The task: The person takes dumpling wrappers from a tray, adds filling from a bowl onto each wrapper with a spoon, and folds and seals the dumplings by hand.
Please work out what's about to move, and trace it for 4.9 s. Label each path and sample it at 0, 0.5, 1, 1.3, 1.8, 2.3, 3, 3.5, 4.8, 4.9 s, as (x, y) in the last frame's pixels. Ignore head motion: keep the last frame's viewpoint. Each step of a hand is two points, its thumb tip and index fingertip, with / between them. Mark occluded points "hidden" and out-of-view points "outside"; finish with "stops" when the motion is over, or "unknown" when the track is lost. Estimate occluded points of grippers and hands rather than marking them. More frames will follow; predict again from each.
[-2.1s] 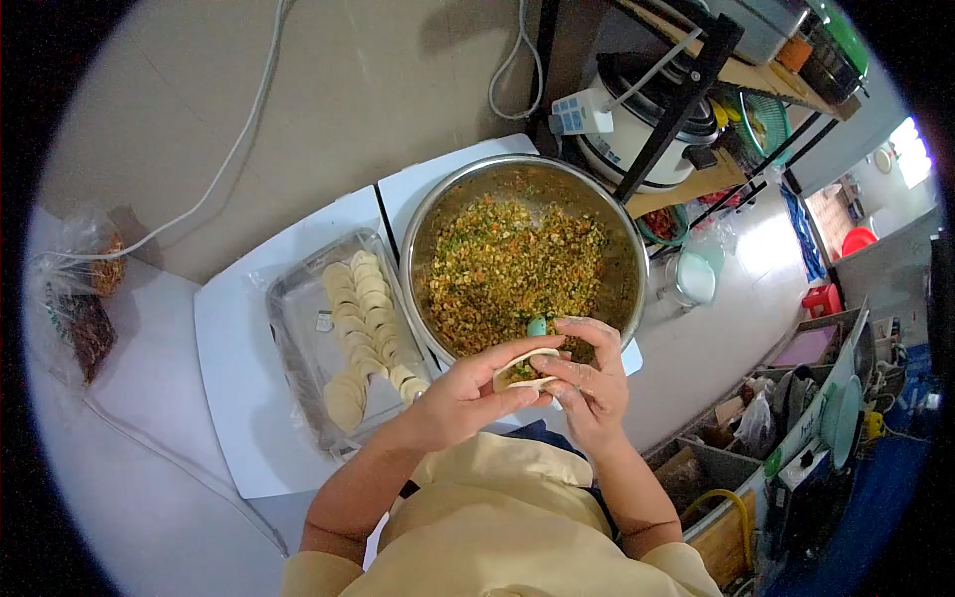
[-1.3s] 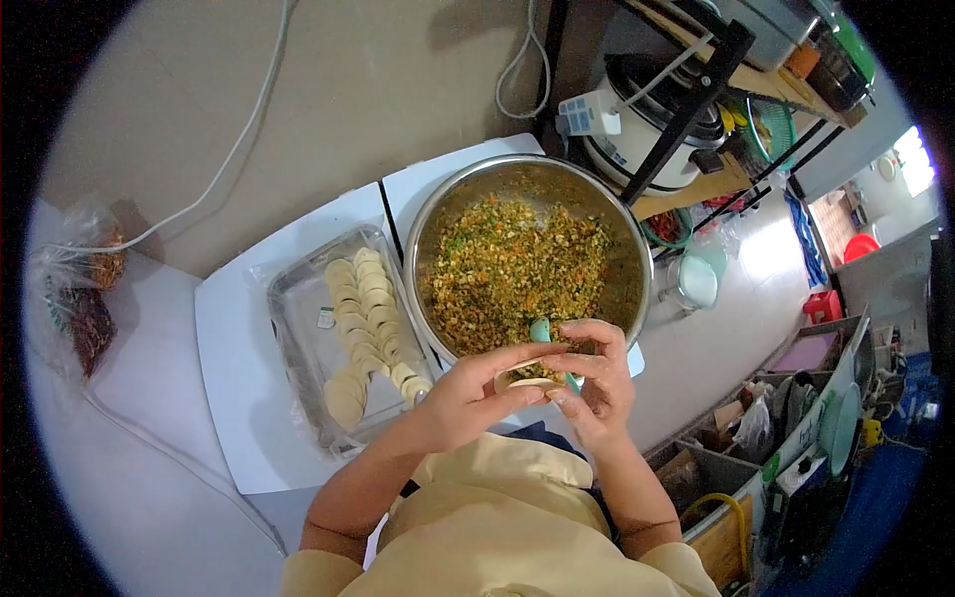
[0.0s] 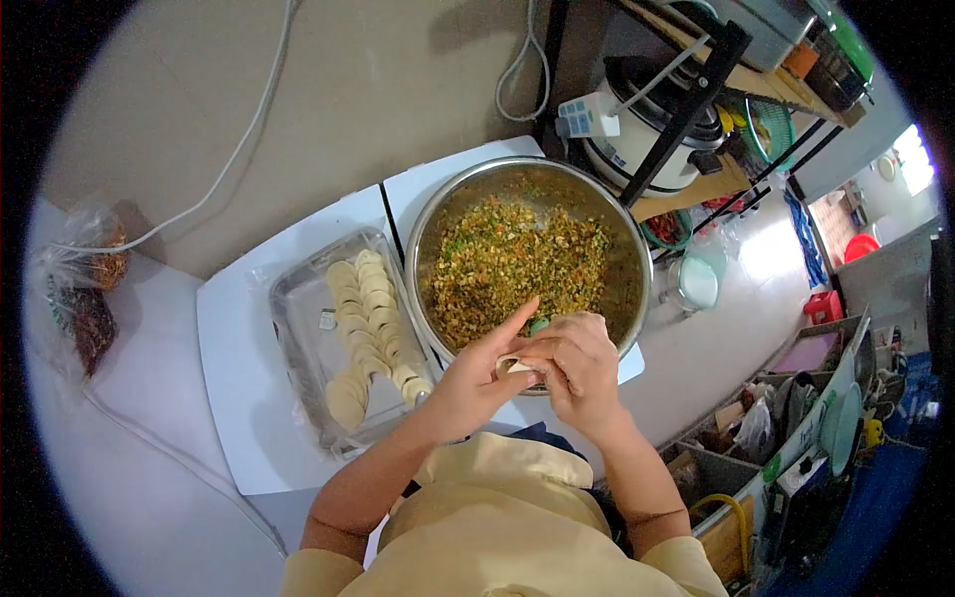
dumpling wrapper with filling: (516, 366) (511, 362) (539, 342) (537, 351) (534, 346) (526, 344) (525, 352) (530, 357) (524, 340) (525, 342)
left hand: (533, 384)/(533, 308) (522, 375)/(533, 333) (537, 360)/(546, 319) (543, 372)/(550, 329) (536, 362)/(542, 332) (530, 354)/(528, 327) (536, 362)/(525, 334) (543, 370)/(531, 321) (524, 349)/(522, 311) (525, 350)/(524, 312)
right hand: (532, 361)/(521, 344) (527, 367)/(517, 343) (562, 363)/(567, 335) (560, 358)/(563, 338) (561, 348)/(559, 329) (556, 343)/(553, 332) (552, 347)/(552, 345) (551, 348)/(550, 339) (551, 351)/(551, 364) (553, 350)/(551, 365)

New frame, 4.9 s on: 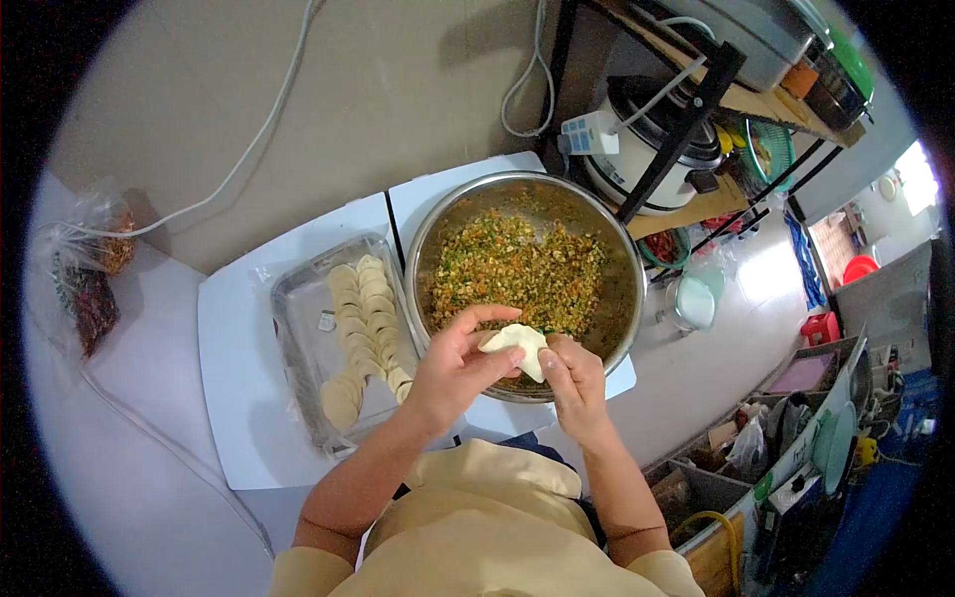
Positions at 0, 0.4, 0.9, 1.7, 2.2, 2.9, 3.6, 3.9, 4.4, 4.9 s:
dumpling wrapper with filling: (516, 346) (514, 337) (513, 349) (527, 366) (527, 364) (529, 375) (524, 380) (518, 376) (510, 369) (505, 368)
left hand: (516, 353)/(517, 318) (511, 343)/(505, 305) (524, 365)/(512, 297) (541, 379)/(544, 358) (534, 379)/(541, 357) (535, 383)/(541, 375) (526, 382)/(532, 384) (525, 395)/(533, 382) (524, 394)/(533, 371) (513, 383)/(518, 360)
right hand: (543, 355)/(541, 371) (536, 366)/(533, 381) (544, 358)/(547, 330) (541, 361)/(536, 347) (536, 359)/(532, 345) (533, 362)/(530, 353) (529, 361)/(515, 347) (516, 365)/(506, 355) (518, 357)/(507, 347) (540, 348)/(512, 353)

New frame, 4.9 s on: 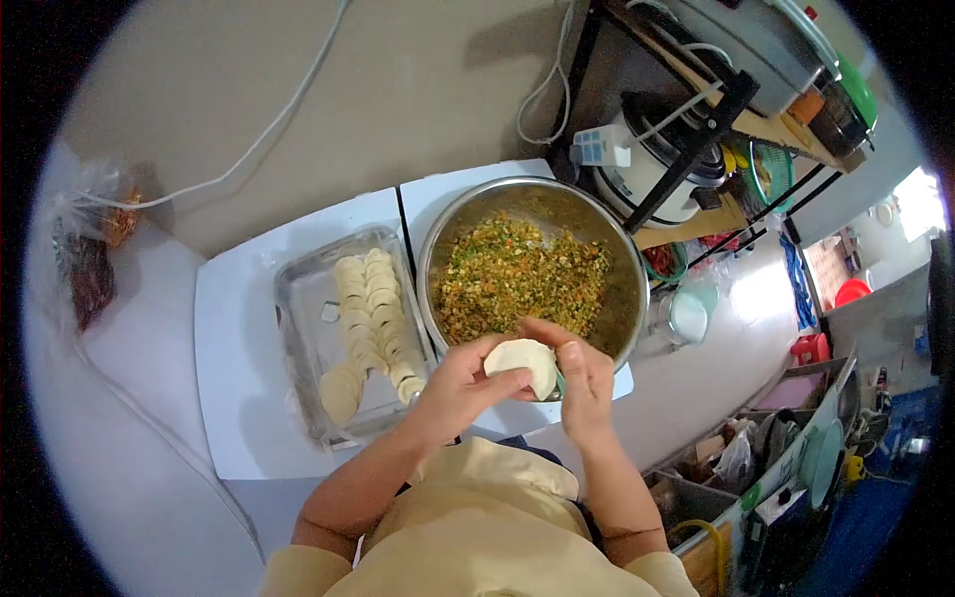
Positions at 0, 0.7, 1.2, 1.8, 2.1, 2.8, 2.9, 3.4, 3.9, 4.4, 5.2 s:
dumpling wrapper with filling: (522, 363) (497, 355) (465, 363) (408, 345) (332, 290) (323, 275) stops
mint green plastic spoon: (561, 384) (561, 384) (561, 384) (561, 384) (561, 384) (561, 384) (561, 384) (561, 384) (550, 367) (562, 354) (485, 311)
left hand: (531, 376)/(534, 356) (497, 363)/(507, 354) (459, 370)/(465, 357) (420, 358)/(414, 330) (337, 297)/(333, 275) (318, 280)/(312, 271) (313, 291)/(309, 281) (338, 401)/(325, 386) (334, 405)/(320, 394) (329, 402)/(322, 396) (318, 377)/(329, 366)
right hand: (559, 344)/(529, 349) (528, 365)/(526, 388) (484, 379)/(491, 396) (412, 351)/(401, 325) (424, 373)/(403, 340) (568, 379)/(570, 353) (573, 378)/(572, 355) (603, 385)/(597, 367) (571, 399)/(560, 375) (572, 375)/(574, 364) (503, 321)/(496, 313)

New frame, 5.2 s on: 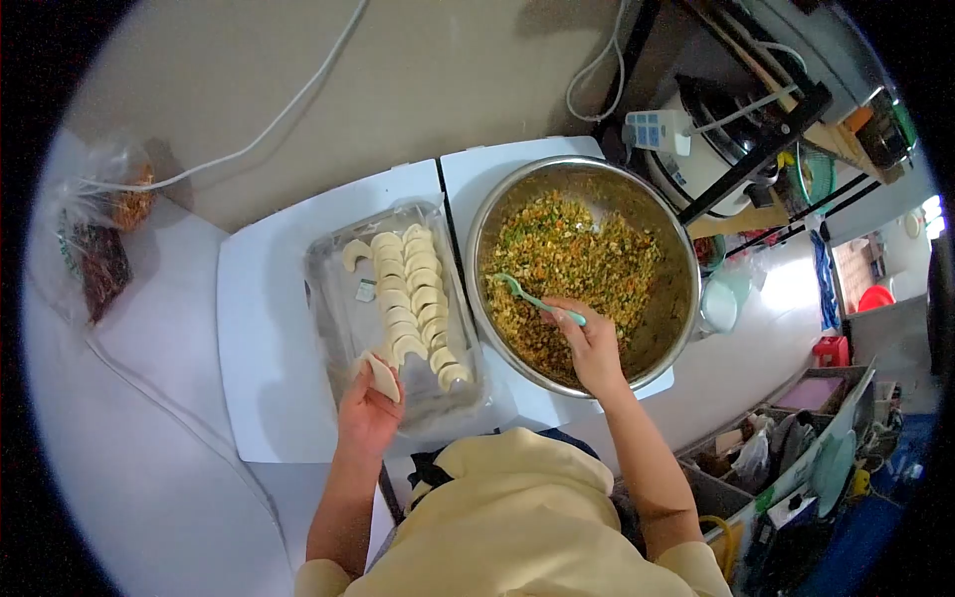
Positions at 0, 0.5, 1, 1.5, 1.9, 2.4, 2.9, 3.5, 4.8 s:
dumpling wrapper: (382, 378) (422, 349) (525, 305) (541, 291) (539, 288) (562, 316) (580, 349) (581, 362) (593, 378)
mint green plastic spoon: (539, 301) (564, 313) (606, 324) (563, 326) (594, 339) (616, 369) (656, 359) stops
left hand: (355, 367)/(367, 356) (401, 344)/(417, 318) (501, 287)/(530, 281) (517, 275)/(541, 269) (518, 273)/(544, 268) (565, 312)/(577, 288) (566, 322)/(603, 317) (563, 330)/(603, 330) (607, 407)/(622, 353)
right hand: (559, 314)/(550, 303) (599, 313)/(581, 312) (643, 341)/(625, 326) (571, 397)/(570, 364) (595, 411)/(592, 385) (615, 398)/(617, 373) (601, 382)/(615, 371) (609, 390)/(618, 373) (615, 402)/(609, 377)

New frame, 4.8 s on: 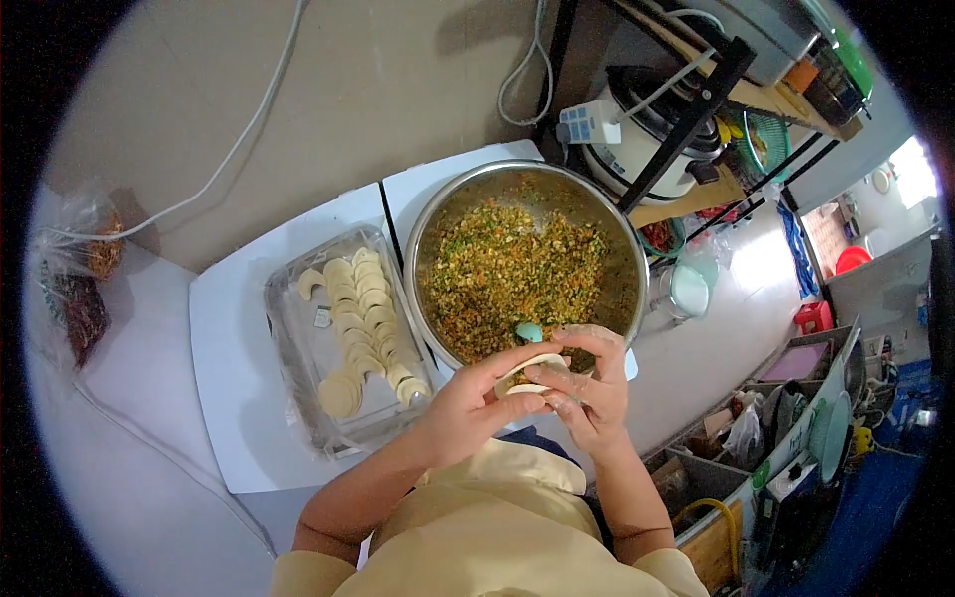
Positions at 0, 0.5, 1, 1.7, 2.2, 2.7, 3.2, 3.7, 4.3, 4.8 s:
left hand: (538, 402)/(551, 346) (534, 388)/(545, 350) (536, 375)/(548, 344) (522, 367)/(540, 345) (521, 365)/(534, 343) (523, 369)/(528, 352) (534, 375)/(533, 358) (537, 372)/(533, 363) (542, 387)/(536, 319) (540, 384)/(534, 317)
right hand: (545, 396)/(535, 371) (537, 381)/(543, 361) (550, 378)/(556, 358) (572, 364)/(558, 342) (569, 353)/(562, 358) (553, 366)/(554, 353) (556, 364)/(555, 346) (551, 368)/(553, 348) (542, 373)/(543, 361) (543, 372)/(539, 355)

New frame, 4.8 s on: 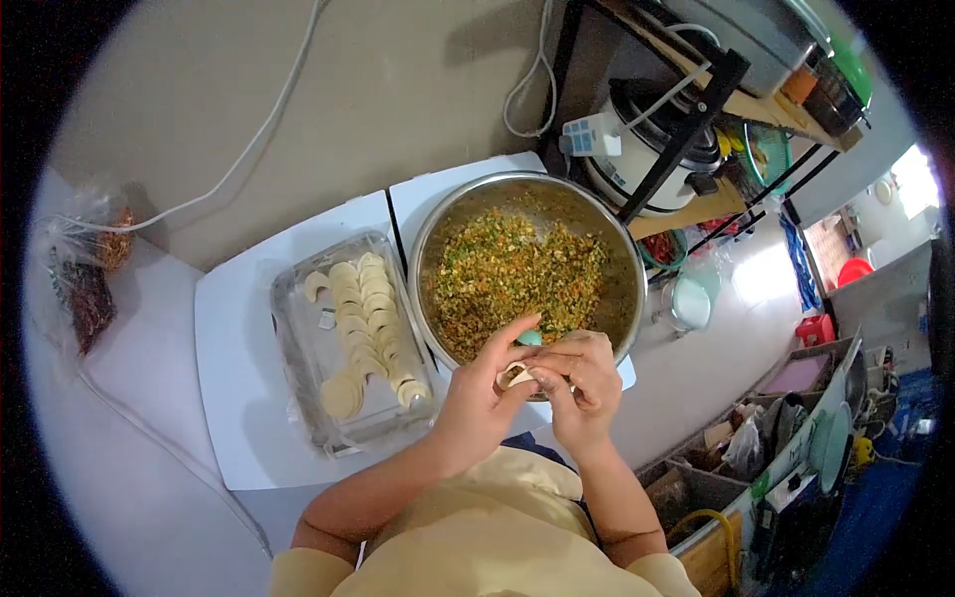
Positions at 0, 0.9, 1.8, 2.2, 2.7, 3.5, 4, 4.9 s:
dumpling wrapper: (516, 376) (520, 362) (527, 370) (529, 379) (523, 392) (515, 364) (515, 362) (505, 354)
left hand: (536, 383)/(532, 319) (536, 378)/(542, 355) (536, 382)/(544, 372) (536, 385)/(541, 381) (534, 397)/(539, 394) (529, 382)/(535, 351) (519, 373)/(520, 343) (507, 364)/(508, 345)
right hand: (539, 372)/(536, 355) (537, 363)/(538, 351) (535, 361)/(529, 347) (535, 361)/(529, 347) (528, 368)/(529, 360) (534, 348)/(515, 341) (556, 345)/(553, 377) (539, 367)/(534, 383)

